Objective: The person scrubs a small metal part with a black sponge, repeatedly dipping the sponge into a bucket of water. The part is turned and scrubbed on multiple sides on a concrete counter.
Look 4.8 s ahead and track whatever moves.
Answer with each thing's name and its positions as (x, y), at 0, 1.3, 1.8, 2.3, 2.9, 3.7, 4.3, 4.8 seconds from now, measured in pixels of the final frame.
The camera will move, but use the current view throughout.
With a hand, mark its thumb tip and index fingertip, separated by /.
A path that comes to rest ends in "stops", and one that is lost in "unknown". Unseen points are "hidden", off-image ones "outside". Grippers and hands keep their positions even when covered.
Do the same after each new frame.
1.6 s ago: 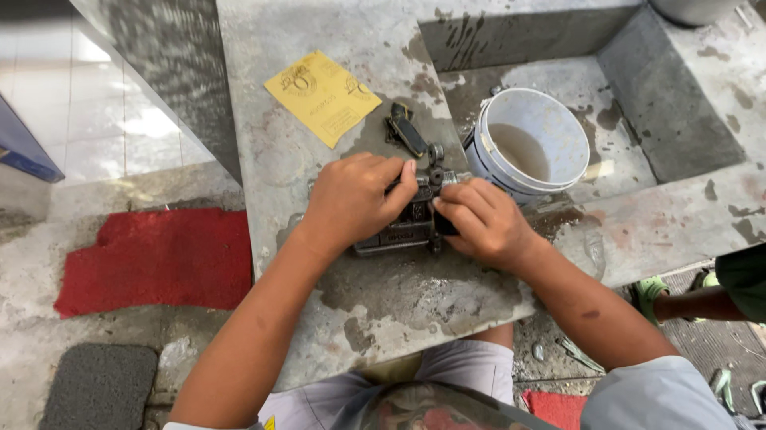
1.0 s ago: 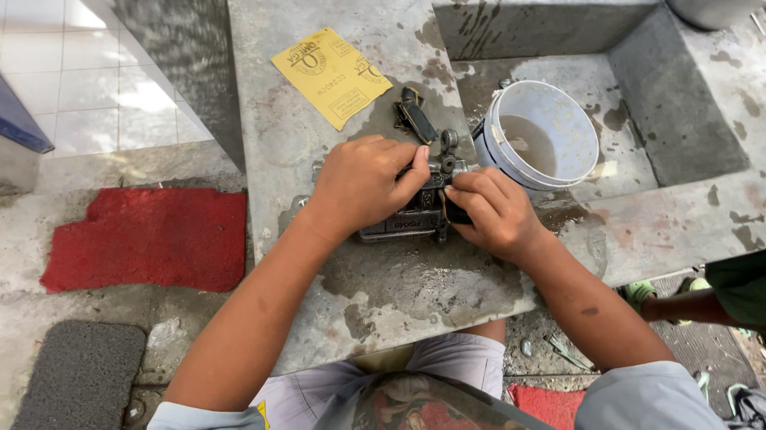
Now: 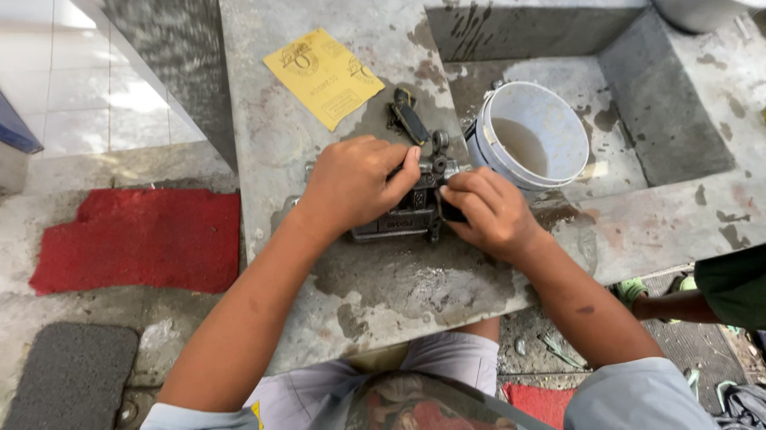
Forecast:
gray metal brake caliper: (405, 207) (400, 208) (400, 207) (410, 192) (419, 192) (386, 163) (394, 165) (395, 159)
black scrubbing sponge: (451, 209) (455, 209) (458, 208) (513, 130) (488, 161) (499, 130) (495, 70) (442, 63)
left hand: (416, 155)/(397, 169) (417, 155)/(398, 172) (415, 156)/(396, 173) (428, 201)/(398, 166) (428, 192)/(415, 158) (374, 128)/(373, 120) (401, 136)/(387, 113) (409, 138)/(382, 130)
right hand: (445, 209)/(447, 189) (440, 198)/(452, 191) (450, 194)/(459, 184) (510, 149)/(514, 141) (487, 180)/(475, 173) (500, 141)/(490, 138) (496, 76)/(475, 62) (436, 72)/(412, 48)

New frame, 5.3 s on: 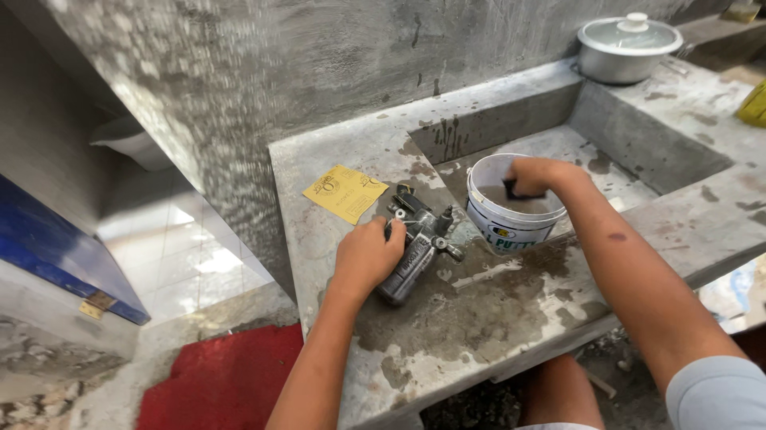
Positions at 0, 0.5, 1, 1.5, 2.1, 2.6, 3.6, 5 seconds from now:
gray metal brake caliper: (412, 246) (410, 249) (415, 255) (415, 257) (416, 283) (414, 286) (414, 256) (414, 259)
black scrubbing sponge: (515, 188) (476, 178) (419, 194) (512, 211) (476, 169) (468, 178) (502, 158) (451, 173)
left hand: (396, 222)/(385, 237) (397, 218)/(385, 211) (409, 229)/(411, 216) (418, 222)/(419, 215) (447, 218)/(446, 217) (447, 221)/(448, 219) (409, 207)/(410, 192) (421, 208)/(391, 213)
right hand: (517, 195)/(511, 194) (474, 181)/(468, 177) (427, 198)/(413, 181) (512, 219)/(502, 215) (476, 173)/(468, 165) (468, 181)/(461, 174) (504, 160)/(502, 154) (469, 176)/(447, 163)

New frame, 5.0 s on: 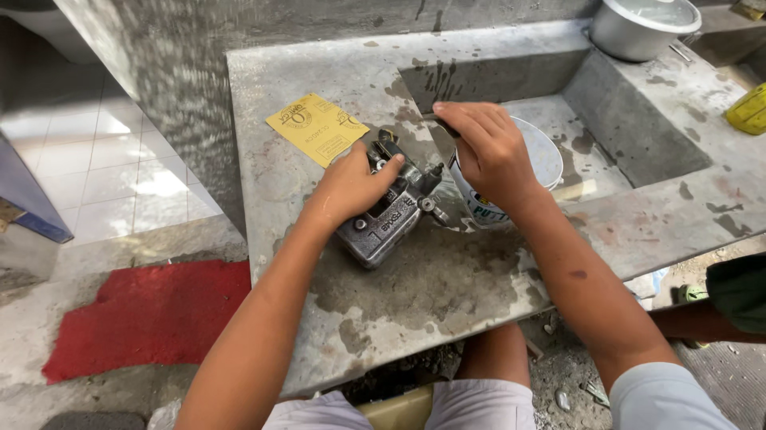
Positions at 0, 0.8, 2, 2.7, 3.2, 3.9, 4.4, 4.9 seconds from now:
gray metal brake caliper: (385, 215) (402, 227) (396, 233) (414, 221) (416, 222) (412, 219) stops
left hand: (403, 161)/(366, 160) (409, 161)/(405, 167) (415, 164)/(408, 171) (419, 158)/(413, 165) (417, 159)/(412, 167) (418, 161)/(412, 166) (418, 164)/(412, 168) (414, 145)/(403, 172)
right hand: (465, 133)/(445, 112) (467, 248)/(418, 225) (465, 249)/(413, 218) (466, 238)/(421, 214) (469, 236)/(418, 219) (464, 243)/(411, 231) (469, 245)/(422, 222) (426, 268)/(421, 211)

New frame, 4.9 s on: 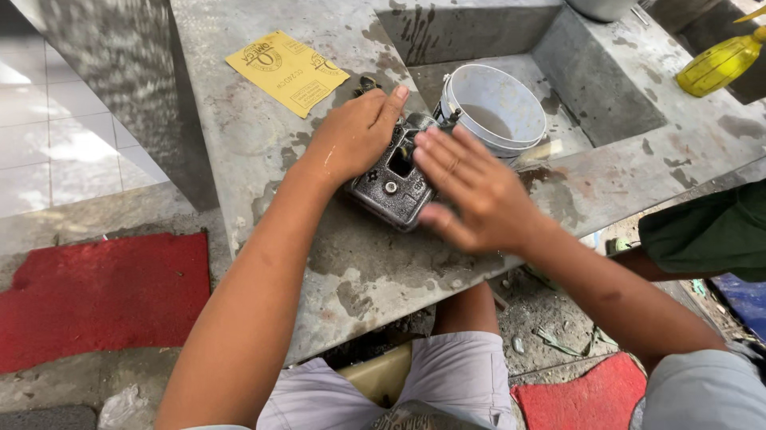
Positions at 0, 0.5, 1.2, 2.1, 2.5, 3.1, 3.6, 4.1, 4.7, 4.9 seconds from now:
left hand: (401, 90)/(385, 123) (403, 92)/(386, 119) (401, 109)/(396, 116) (401, 107)/(394, 114) (405, 108)/(396, 116) (402, 111)/(392, 117) (403, 117)/(393, 116) stops
right hand: (420, 222)/(414, 161) (428, 201)/(414, 165) (418, 212)/(405, 177) (425, 216)/(412, 183) (427, 197)/(419, 162) (432, 190)/(421, 159) (418, 224)/(408, 187) (428, 205)/(417, 167) (427, 200)/(412, 168) (416, 220)/(398, 193)

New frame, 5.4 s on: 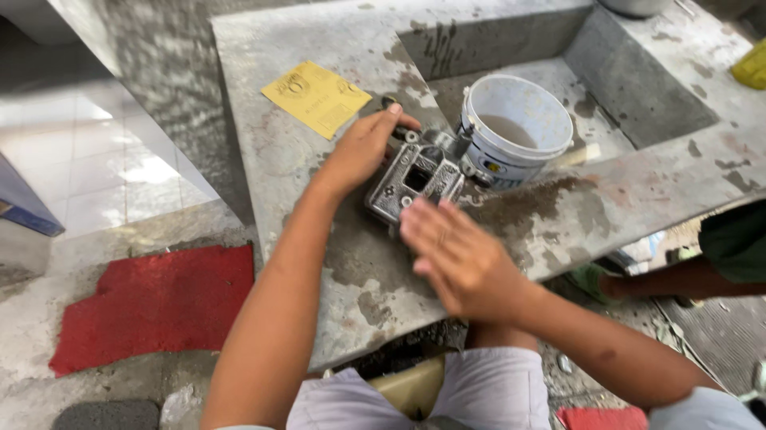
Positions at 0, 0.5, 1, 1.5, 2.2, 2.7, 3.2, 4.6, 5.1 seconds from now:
gray metal brake caliper: (415, 182) (407, 189) (403, 189) (405, 179) (405, 184) (403, 185) (398, 185) (418, 208) (420, 202)
left hand: (395, 110)/(415, 129) (376, 89)/(416, 129) (386, 86)/(416, 123) (388, 86)/(416, 126) (396, 96)/(413, 127) (399, 96)/(412, 125) (401, 93)/(412, 127) (425, 124)/(400, 153) (423, 124)/(402, 147)
right hand: (423, 250)/(410, 215) (405, 201)/(395, 168) (409, 204)/(390, 178) (417, 213)/(397, 181) (405, 208)/(408, 161) (393, 224)/(399, 173) (400, 210)/(398, 168) (412, 293)/(414, 217) (392, 296)/(402, 226)

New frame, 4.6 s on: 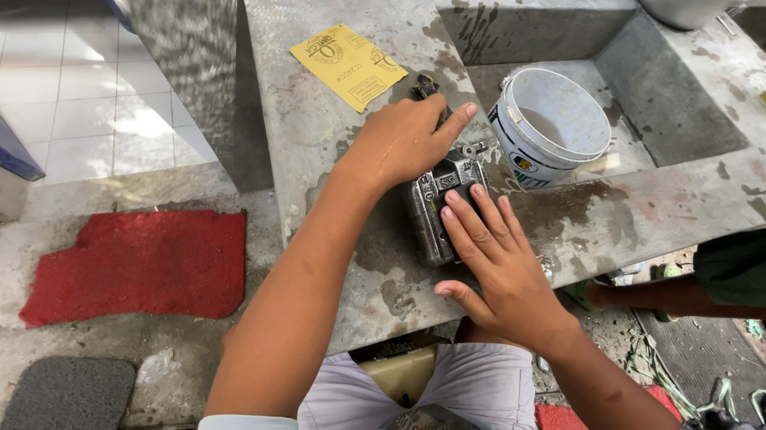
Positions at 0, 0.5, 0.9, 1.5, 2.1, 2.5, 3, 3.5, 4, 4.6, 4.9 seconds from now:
gray metal brake caliper: (445, 197) (447, 191) (446, 192) (443, 193) (436, 189) (434, 188) (438, 199) (436, 203) (431, 187) (422, 183) (429, 184)
black scrubbing sponge: (460, 203) (454, 203) (462, 208) (458, 221) (443, 187) (442, 186) (459, 232) (459, 237) (440, 189) hidden hidden
left hand: (469, 109)/(432, 137) (466, 108)/(434, 131) (453, 113)/(435, 126) (449, 122)/(437, 130) (445, 119)/(432, 128) (446, 119)/(435, 126) (443, 114)/(432, 120) (442, 117)/(425, 126) (441, 119)/(437, 135) (441, 109)/(435, 146) (443, 108)/(435, 145)
right hand: (434, 286)/(447, 207) (414, 287)/(434, 215) (413, 285)/(437, 214) (402, 291)/(434, 209) (409, 279)/(425, 206) (408, 279)/(427, 208) (415, 307)/(433, 230) (412, 308)/(433, 232) (400, 277)/(422, 200) (394, 261)/(423, 183) (393, 270)/(424, 195)

